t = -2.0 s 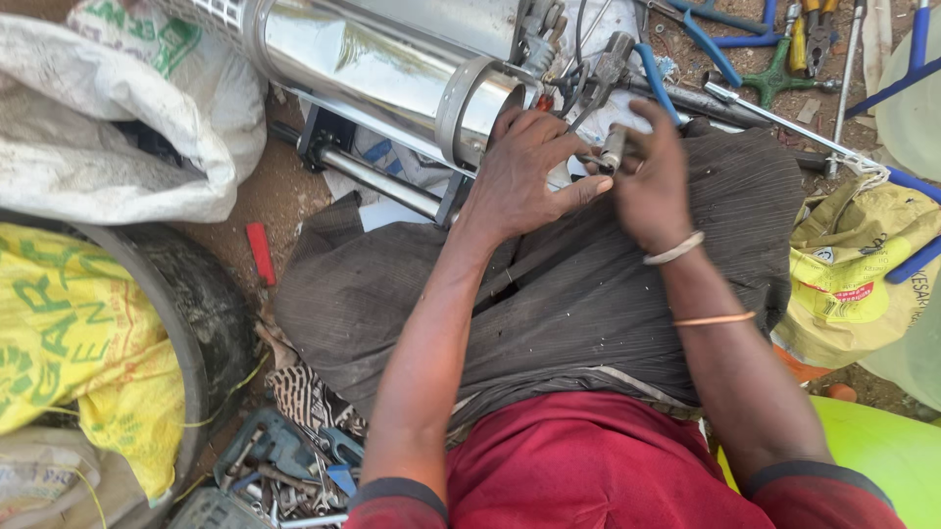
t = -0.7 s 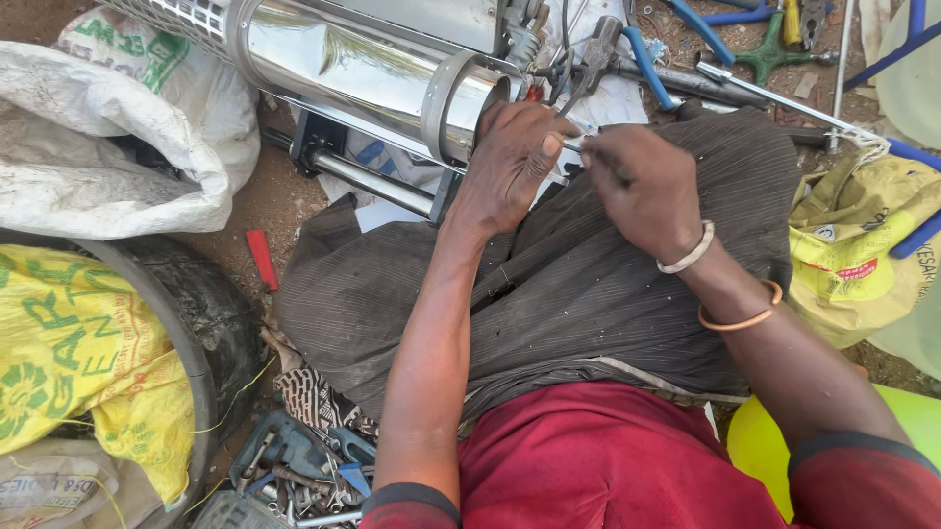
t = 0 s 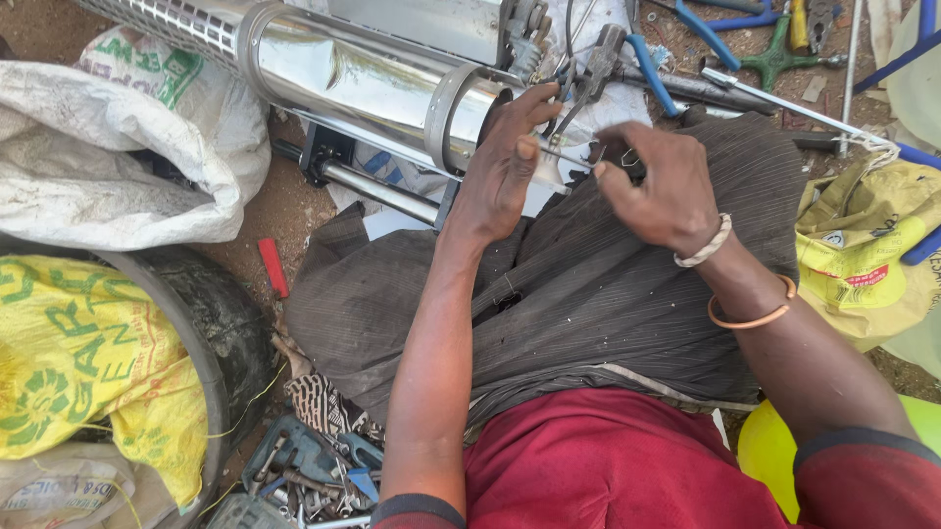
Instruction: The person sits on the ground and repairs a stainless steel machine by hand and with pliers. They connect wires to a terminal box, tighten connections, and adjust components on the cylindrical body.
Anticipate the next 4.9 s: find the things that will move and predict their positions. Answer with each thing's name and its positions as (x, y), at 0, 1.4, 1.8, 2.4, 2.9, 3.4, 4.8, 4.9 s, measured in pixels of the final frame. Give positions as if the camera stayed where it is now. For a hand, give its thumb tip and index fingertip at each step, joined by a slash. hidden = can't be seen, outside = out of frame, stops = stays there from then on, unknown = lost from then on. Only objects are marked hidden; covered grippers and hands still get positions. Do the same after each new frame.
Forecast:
tubular steel socket spanner: hidden (630, 119) (581, 108) stops
left hand: (523, 147)/(548, 86) (502, 229)/(514, 226) (505, 227)/(518, 224) (532, 200)/(507, 171) (509, 146)/(525, 130) (514, 156)/(518, 138) (520, 148)/(518, 148) (521, 150)/(518, 148)
right hand: (593, 160)/(595, 142) (615, 101)/(626, 73) (574, 178)/(574, 189) (584, 167)/(590, 159) (583, 173)/(582, 162) (571, 161)/(577, 155) (559, 182)/(577, 174) (559, 183)/(581, 171)

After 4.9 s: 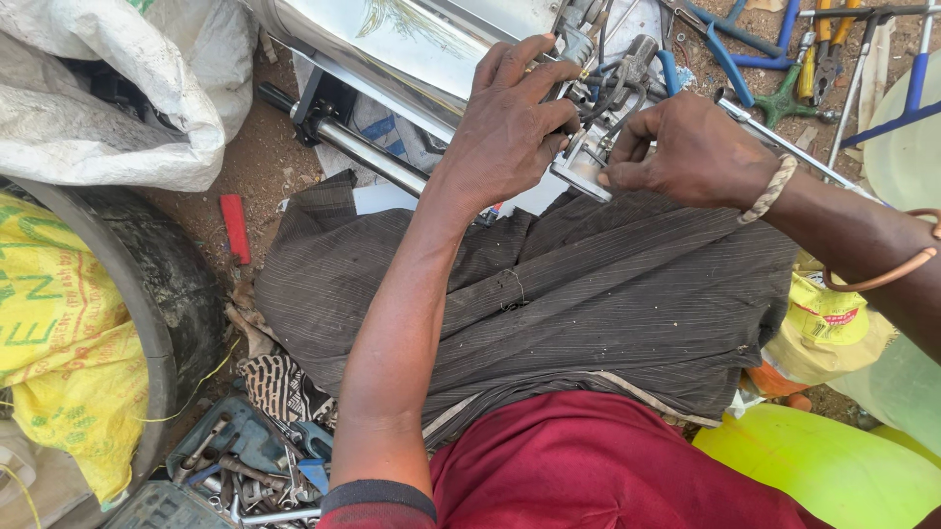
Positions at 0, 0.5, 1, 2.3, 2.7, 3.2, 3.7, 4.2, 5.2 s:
thin metal Allen key: (597, 159) (602, 165) (598, 158) (604, 167) (608, 161) (605, 164) (599, 160) (598, 158) (637, 135)
left hand: (567, 139)/(566, 137) (564, 137)/(566, 137) (568, 141)/(571, 136) (564, 141)/(565, 134) (561, 138)/(566, 131) (561, 138)/(564, 134) (560, 138)/(565, 131) (556, 137)/(561, 132) (562, 126)/(562, 113)
right hand: (604, 180)/(622, 171) (607, 180)/(617, 175) (610, 177)/(615, 172) (640, 181)/(622, 174) (631, 183)/(629, 167) (631, 182)/(621, 170) (622, 184)/(607, 186) (645, 169)/(618, 176) (650, 153)/(649, 139)

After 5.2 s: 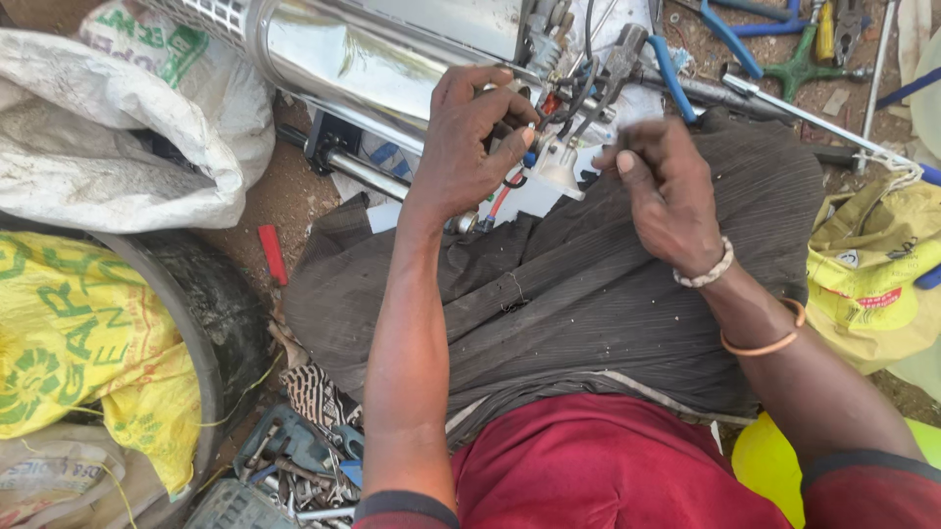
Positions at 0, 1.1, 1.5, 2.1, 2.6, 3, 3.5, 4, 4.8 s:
thin metal Allen key: (600, 140) hidden hidden hidden hidden hidden hidden (595, 156) (628, 145)
bell-shaped aluminium carburetor housing: (554, 168) (548, 168) (547, 168) (547, 169) (523, 191) (523, 191) (523, 191) (537, 187) (525, 155)
left hand: (529, 137)/(528, 125) (528, 139)/(523, 127) (524, 139)/(524, 127) (520, 137)/(518, 129) (460, 283)/(470, 289) unknown
right hand: (615, 157)/(612, 143) (552, 166)/(561, 145) (549, 162)/(560, 145) (563, 154)/(570, 143) (491, 303)/(497, 265) (530, 297)/(529, 266) (615, 145)/(608, 120) (624, 161)/(614, 148) (633, 159)/(646, 123)

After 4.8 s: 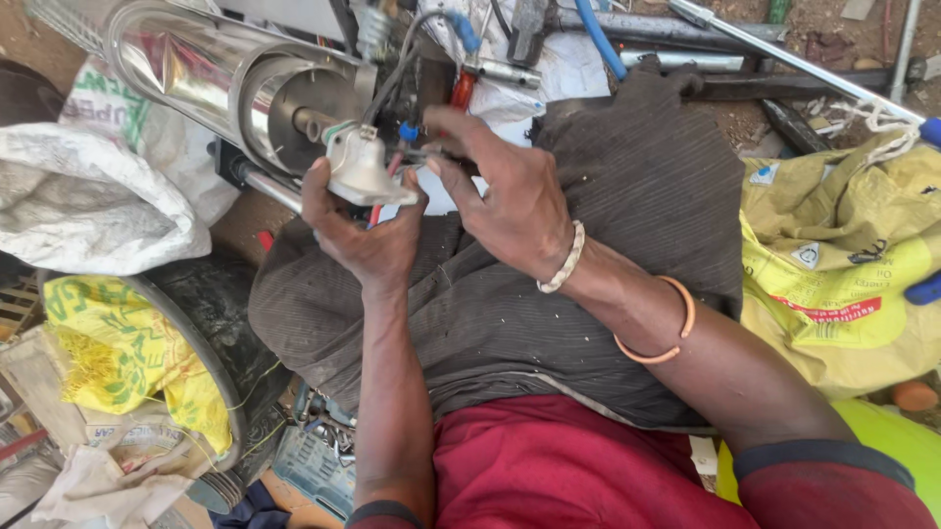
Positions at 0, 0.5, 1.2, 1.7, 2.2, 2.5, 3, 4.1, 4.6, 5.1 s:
tubular steel socket spanner: (506, 72) (506, 72) (506, 72) (506, 72) (506, 72) (506, 72) (506, 72) (530, 36) (515, 113) (443, 159)
thin metal Allen key: (418, 153) (428, 146) (429, 115) (414, 127) (421, 131) (449, 157) hidden (486, 171) (477, 173) (396, 235)
bell-shaped aluminium carburetor housing: (362, 168) (368, 155) (364, 158) (364, 161) (370, 156) (405, 171) (420, 197) (453, 189) (450, 182) (452, 200)
left hand: (417, 175)/(326, 165) (427, 165)/(305, 139) (363, 172)/(294, 108) (364, 180)/(295, 113) (406, 187)/(307, 108) (419, 227)/(392, 169) (420, 197)/(432, 175) (448, 177)/(462, 166) (450, 170)/(469, 149) (440, 154)/(448, 116)
right hand: (433, 166)/(435, 120) (445, 159)/(449, 134) (453, 149)/(445, 116) (439, 146)/(433, 135) (436, 139)/(451, 146) (455, 159)/(456, 161) (437, 190)/(446, 186) (519, 81)/(516, 29) (522, 150)/(472, 125) (387, 179)/(404, 160)

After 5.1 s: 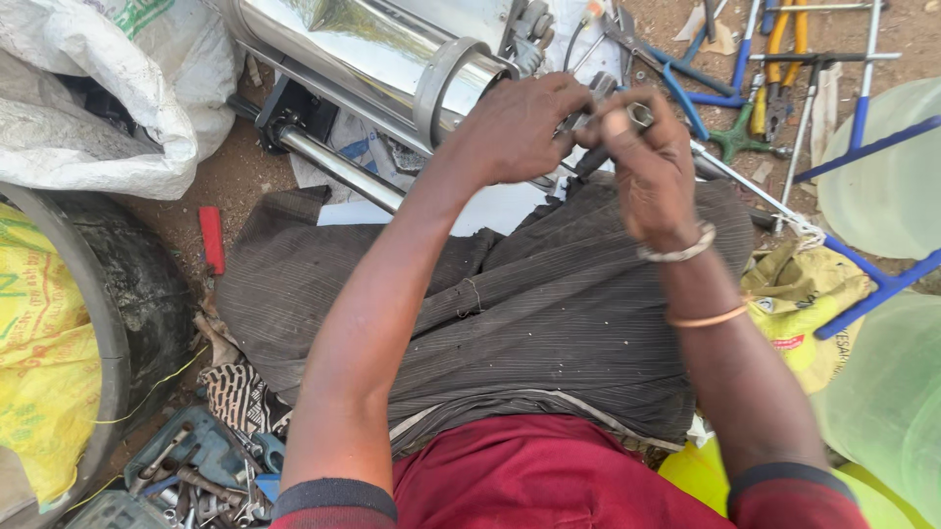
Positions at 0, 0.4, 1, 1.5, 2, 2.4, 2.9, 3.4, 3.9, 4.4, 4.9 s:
tubular steel socket spanner: (623, 122) (601, 127) (551, 207) (538, 204) (478, 223) (478, 223) (478, 223) hidden hidden hidden hidden
bell-shaped aluminium carburetor housing: (547, 176) (547, 174) (548, 171) (549, 168) (562, 164) (552, 166) (546, 150) (510, 151) (521, 156) stops
left hand: (570, 131)/(581, 106) (580, 111)/(589, 90) (568, 111)/(584, 88) (564, 109)/(580, 86) (568, 110)/(585, 88) (566, 114)/(591, 85) (515, 168)/(513, 140) (508, 198)/(514, 160) (503, 193)/(519, 160) (523, 191)/(531, 147) (526, 192)/(527, 143)
right hand: (616, 112)/(610, 109) (650, 98)/(623, 128) (524, 221)/(524, 210) (548, 206)/(567, 175) (584, 172)/(585, 149) (577, 179)/(582, 160) (583, 178)/(586, 155) (568, 186)/(562, 176) (587, 179)/(575, 162) (583, 182)/(578, 163) (579, 188)/(571, 168)

